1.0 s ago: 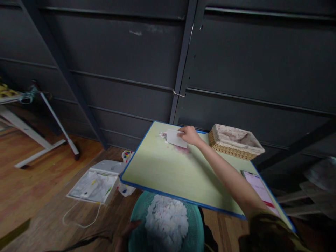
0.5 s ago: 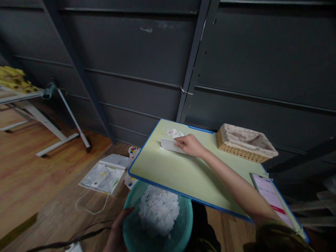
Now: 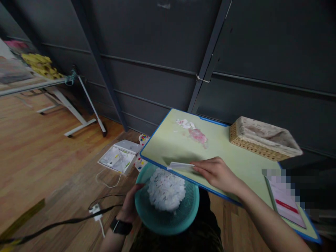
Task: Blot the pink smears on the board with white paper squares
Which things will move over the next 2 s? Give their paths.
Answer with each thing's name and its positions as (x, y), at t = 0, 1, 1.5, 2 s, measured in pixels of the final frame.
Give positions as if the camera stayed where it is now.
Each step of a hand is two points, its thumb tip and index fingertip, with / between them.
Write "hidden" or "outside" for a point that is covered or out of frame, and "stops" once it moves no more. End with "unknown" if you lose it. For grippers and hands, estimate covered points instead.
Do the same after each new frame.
white card: (182, 167) (181, 131) (183, 155) (185, 161)
right hand: (196, 168)/(187, 165) (187, 132)/(185, 131) (194, 162)/(187, 159) (198, 169)/(191, 165)

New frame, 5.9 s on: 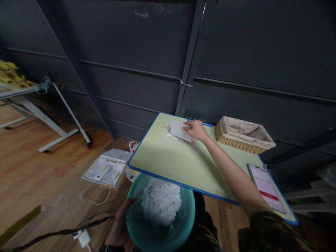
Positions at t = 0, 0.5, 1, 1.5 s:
white card: (180, 132) (181, 134) (176, 136) (174, 165)
right hand: (185, 128)/(182, 127) (185, 130)/(183, 132) (181, 133)/(178, 134) (182, 163)/(177, 164)

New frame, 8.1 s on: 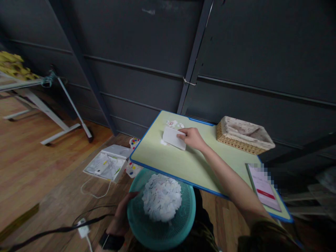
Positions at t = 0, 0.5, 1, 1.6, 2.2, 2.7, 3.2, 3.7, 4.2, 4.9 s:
white card: (174, 138) (175, 144) (169, 144) (162, 169) (186, 138) (184, 138) (184, 139) (184, 141) (181, 153) (174, 167)
teal plastic basket of paper scraps: (162, 208) (158, 206) (155, 204) (153, 201) (158, 206) (160, 207) (160, 207) (160, 207) (159, 206) (158, 205)
small white paper scrap: (163, 143) (163, 143) (161, 147) (153, 169) hidden hidden hidden hidden hidden hidden
right hand: (179, 135)/(176, 136) (182, 144)/(178, 142) (176, 147)/(172, 146) (172, 176)/(163, 171) (193, 139)/(190, 133) (190, 135)/(186, 132) (191, 136)/(187, 133) (190, 139)/(186, 135) (191, 157)/(184, 153) (186, 172)/(178, 168)

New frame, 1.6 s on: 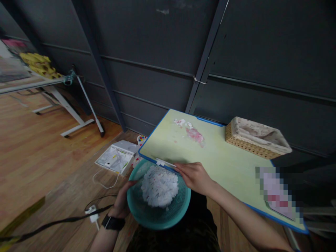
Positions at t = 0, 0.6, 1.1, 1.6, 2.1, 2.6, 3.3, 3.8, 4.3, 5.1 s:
white card: (168, 165) (193, 137) (191, 136) (191, 137) (191, 139) (187, 151) (180, 163) (188, 137) (208, 135) (214, 165)
teal plastic basket of paper scraps: (159, 194) (163, 199) (164, 200) (164, 200) (164, 200) (164, 199) (162, 198) (165, 200) (168, 203) (182, 210)
left hand: (138, 183)/(142, 182) (143, 186)/(148, 182) stops
right hand: (178, 172)/(169, 167) (200, 138)/(197, 132) (197, 133)/(193, 131) (198, 134)/(194, 131) (197, 138)/(193, 134) (197, 155)/(191, 151) (192, 169)/(183, 165) (197, 144)/(193, 141) (215, 140)/(212, 139) (228, 170)/(220, 167)

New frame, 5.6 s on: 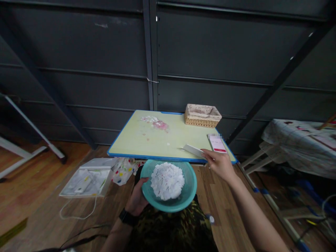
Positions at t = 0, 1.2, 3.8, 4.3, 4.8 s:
white card: (194, 150) (170, 152) (156, 116) (156, 117) (155, 122)
teal plastic basket of paper scraps: (169, 185) (159, 183) hidden hidden (161, 180)
left hand: (151, 179)/(155, 173) (139, 180)/(143, 176) unknown
right hand: (204, 155)/(199, 152) (180, 153)/(175, 152) (158, 111)/(156, 111) (158, 112)/(156, 114) (157, 117)/(156, 120)

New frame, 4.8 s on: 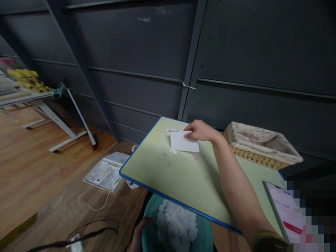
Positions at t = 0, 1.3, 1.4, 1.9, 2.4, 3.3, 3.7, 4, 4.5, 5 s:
white card: (184, 141) (186, 155) (186, 159) (183, 153) (196, 163) (198, 160) (198, 161) (188, 169) (191, 188) (191, 165)
teal plastic basket of paper scraps: (177, 230) (171, 241) (171, 241) (170, 238) (170, 240) (171, 243) (171, 244) (170, 242) (172, 246) (168, 247)
small white paper scrap: (174, 151) (179, 167) (179, 167) (179, 167) (179, 167) (179, 167) (179, 167) (180, 171) (179, 189) hidden
left hand: (153, 216)/(159, 220) (142, 220)/(143, 224) (143, 219)/(144, 225) (140, 219)/(141, 219) unknown
right hand: (188, 137)/(185, 139) (196, 158)/(190, 155) (198, 164)/(191, 162) (194, 158)/(188, 156) (209, 167)/(202, 164) (209, 164)/(204, 161) (207, 163)/(202, 160) (201, 177)/(193, 174) (213, 203)/(200, 195) (203, 171)/(197, 162)

